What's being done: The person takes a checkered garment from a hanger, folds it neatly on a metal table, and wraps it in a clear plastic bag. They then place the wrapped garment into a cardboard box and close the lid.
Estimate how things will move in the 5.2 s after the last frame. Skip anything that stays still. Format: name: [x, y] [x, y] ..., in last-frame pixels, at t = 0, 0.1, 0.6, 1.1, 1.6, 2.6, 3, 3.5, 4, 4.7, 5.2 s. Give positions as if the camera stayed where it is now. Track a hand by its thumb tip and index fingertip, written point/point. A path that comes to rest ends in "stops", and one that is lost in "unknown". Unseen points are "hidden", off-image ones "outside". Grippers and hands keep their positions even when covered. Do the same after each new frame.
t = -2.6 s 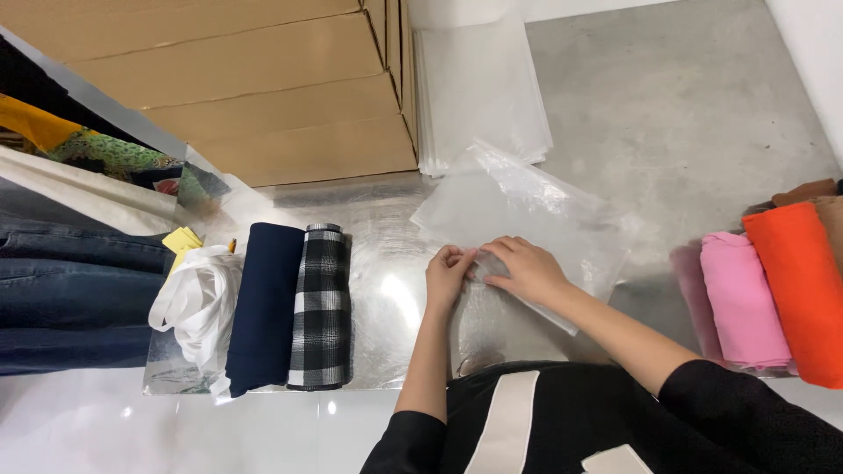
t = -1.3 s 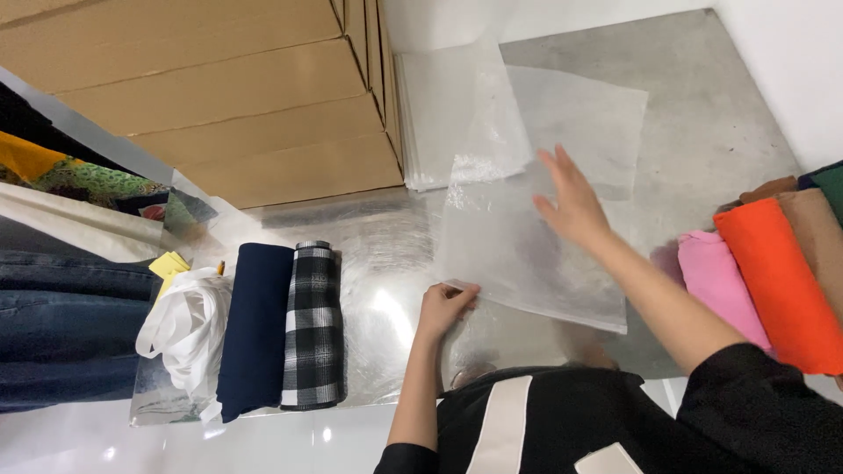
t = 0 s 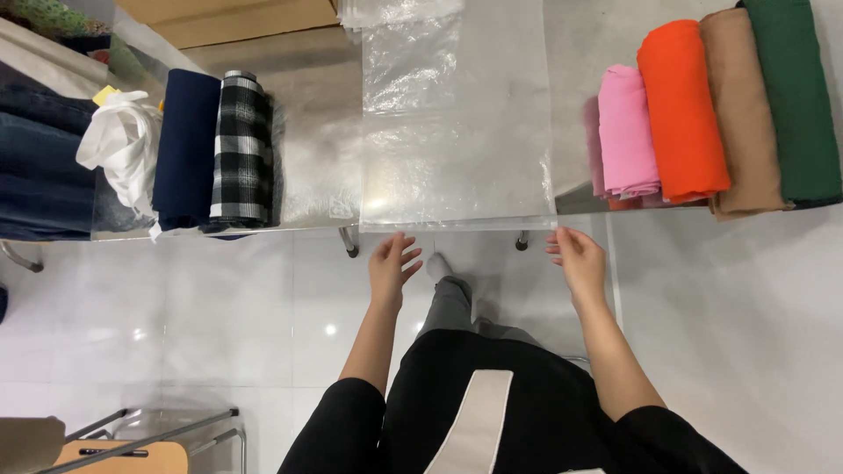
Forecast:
clear plastic bag: [457, 105] [456, 106] [454, 111] [454, 113] [459, 115] [468, 116] [484, 129] [485, 150] [486, 139] [446, 85] [449, 86]
left hand: [403, 232]/[404, 238] [425, 234]/[425, 236] [517, 232]/[516, 226] [520, 225]/[520, 215] [465, 225]/[467, 219] [438, 211]/[442, 198] [442, 218]/[448, 197] [443, 219]/[448, 196] [447, 224]/[455, 201] [444, 184]/[430, 149] [451, 180]/[433, 149]
right hand: [559, 229]/[554, 229] [552, 226]/[550, 226] [553, 220]/[548, 224] [556, 217]/[550, 222] [563, 218]/[557, 224] [517, 222]/[512, 216] [458, 190]/[454, 154] [454, 164]/[459, 102] [442, 117]/[451, 52] [491, 218]/[491, 190] [495, 216]/[501, 174]

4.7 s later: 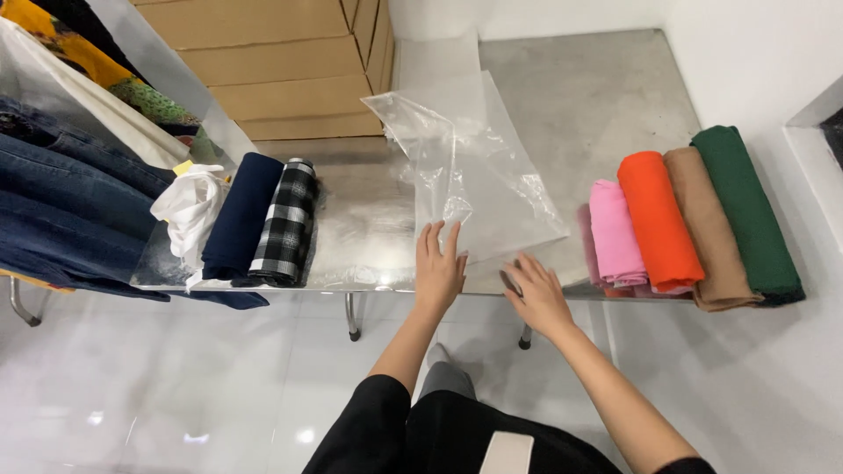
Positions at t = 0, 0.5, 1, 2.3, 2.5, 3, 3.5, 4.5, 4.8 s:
rolled black-and-white checkered garment: [286, 221] [286, 221] [286, 221] [311, 225] [321, 211] [470, 238] [551, 310] [530, 303] [515, 244]
left hand: [465, 255]/[457, 223] [472, 249]/[459, 223] [452, 275]/[449, 247] [320, 235]/[291, 227] [327, 208]/[322, 213] [483, 245]/[463, 220] [474, 275]/[474, 255] [460, 250]/[484, 234] [453, 266]/[481, 261]
right hand: [504, 291]/[503, 267] [508, 289]/[513, 253] [469, 279]/[464, 275] [378, 248]/[374, 237] [382, 235]/[384, 223] [494, 213]/[460, 223] [548, 290]/[555, 289] [511, 283]/[520, 262] [514, 224]/[507, 241]

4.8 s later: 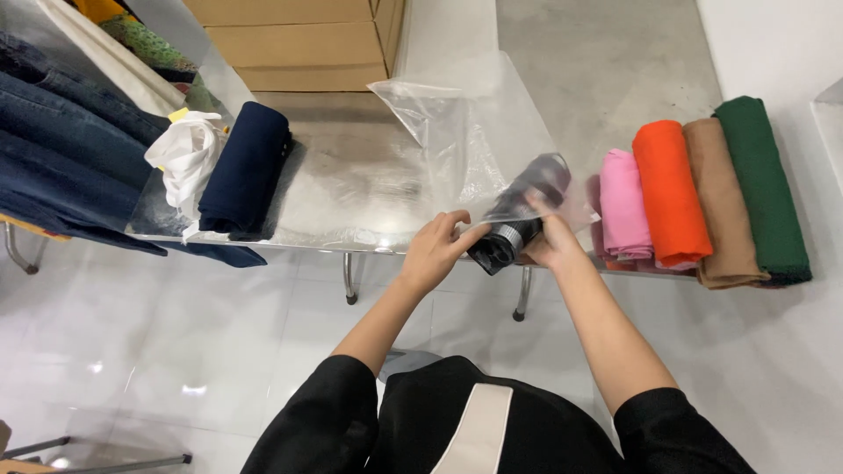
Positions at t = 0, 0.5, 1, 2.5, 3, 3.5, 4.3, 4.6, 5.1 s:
clear plastic bag: [487, 151] [464, 142] [451, 142] [414, 173] [440, 189] [448, 198] [452, 187] [458, 188] [447, 198]
rolled black-and-white checkered garment: [520, 213] [475, 193] [448, 177] [397, 145] [411, 154] [422, 167] [411, 118] stops
left hand: [457, 231]/[486, 227] [401, 226]/[377, 204] [389, 247]/[370, 216] [369, 261]/[354, 247] [378, 238]/[375, 246] [380, 247]/[376, 245] [391, 251]/[382, 237] [387, 250]/[375, 242] [384, 253]/[377, 248]
right hand: [521, 192]/[512, 210] [479, 177]/[465, 199] [446, 170]/[431, 182] [387, 187]/[383, 158] [449, 212]/[462, 168] [388, 213]/[386, 184] [375, 161]/[371, 139] [398, 168]/[398, 143] [475, 242]/[489, 215]

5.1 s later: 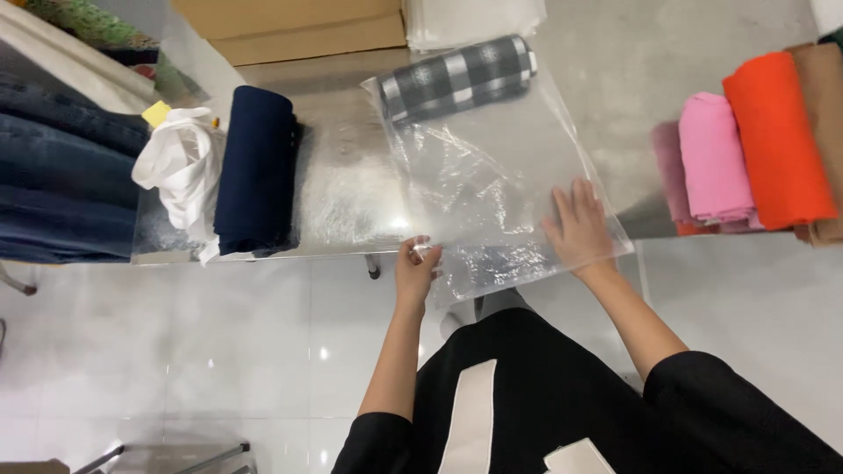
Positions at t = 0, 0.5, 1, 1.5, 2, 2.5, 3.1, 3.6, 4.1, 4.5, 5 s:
clear plastic bag: [494, 169] [489, 170] [476, 174] [476, 168] [480, 153] [495, 132] [493, 142] [494, 143] [491, 144] [491, 154] [501, 156]
rolled black-and-white checkered garment: [456, 79] [456, 79] [456, 79] [457, 81] [488, 63] stops
left hand: [439, 248]/[427, 240] [411, 237]/[415, 241] [396, 247]/[371, 229] [433, 128]/[411, 103] [435, 147]/[418, 119] [476, 122]/[454, 88] [437, 122]/[421, 99] [425, 169]/[407, 147] [421, 239]/[412, 216] [419, 265]/[407, 254] [423, 271]/[420, 270]
right hand: [542, 221]/[555, 187] [582, 259]/[579, 280] [511, 149]/[503, 127] [471, 119]/[471, 86] [474, 135]/[479, 107] [481, 113]/[494, 94] [547, 113]/[562, 91] [482, 181]/[487, 153] [568, 227]/[591, 203] [583, 248]/[590, 248] [586, 252]/[577, 259]

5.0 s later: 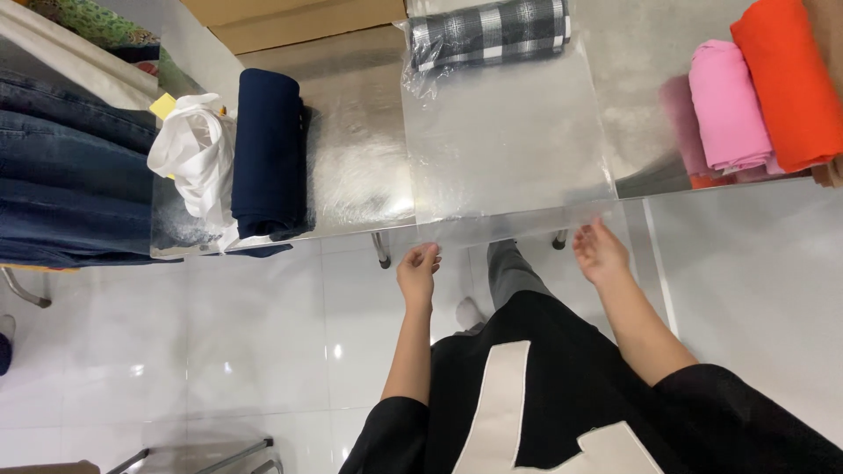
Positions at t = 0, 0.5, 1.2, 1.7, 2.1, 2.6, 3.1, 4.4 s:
clear plastic bag: [507, 125] [507, 125] [502, 131] [499, 121] [497, 115] [502, 106] [502, 108] [502, 99]
rolled black-and-white checkered garment: [489, 32] [489, 32] [489, 32] [489, 32] [489, 32] [489, 32] [489, 32] [493, 81]
left hand: [437, 247]/[433, 247] [438, 245]/[438, 250] [424, 251]/[433, 248] [388, 234]/[386, 226] [406, 188]/[402, 177] [408, 141]/[405, 144] [403, 141]/[402, 144] [405, 168]/[405, 180]
right hand: [598, 217]/[589, 225] [449, 242]/[452, 244] [568, 232]/[571, 226] [634, 201]/[636, 192] [607, 145]/[609, 130] [589, 112]/[595, 115] [594, 111]/[600, 116] [614, 136]/[610, 142]

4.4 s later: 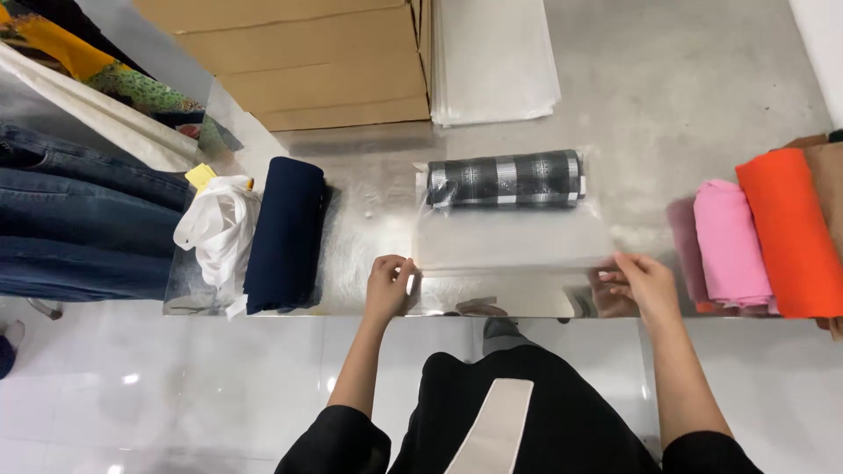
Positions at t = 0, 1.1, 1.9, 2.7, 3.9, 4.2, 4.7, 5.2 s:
clear plastic bag: [508, 215] [503, 286] [508, 282] [507, 281] [515, 265] stops
rolled black-and-white checkered garment: [504, 180] [511, 235] stops
left hand: [411, 261]/[410, 271] [452, 273]/[447, 251] [473, 300]/[463, 266] [466, 300]/[450, 264] outside outside outside [790, 50]/outside
right hand: [615, 256]/[612, 259] [542, 285]/[548, 279] [496, 317]/[498, 284] [620, 335]/[607, 290] [576, 82]/[569, 69] [592, 33]/[572, 31] [603, 78]/[583, 79] outside

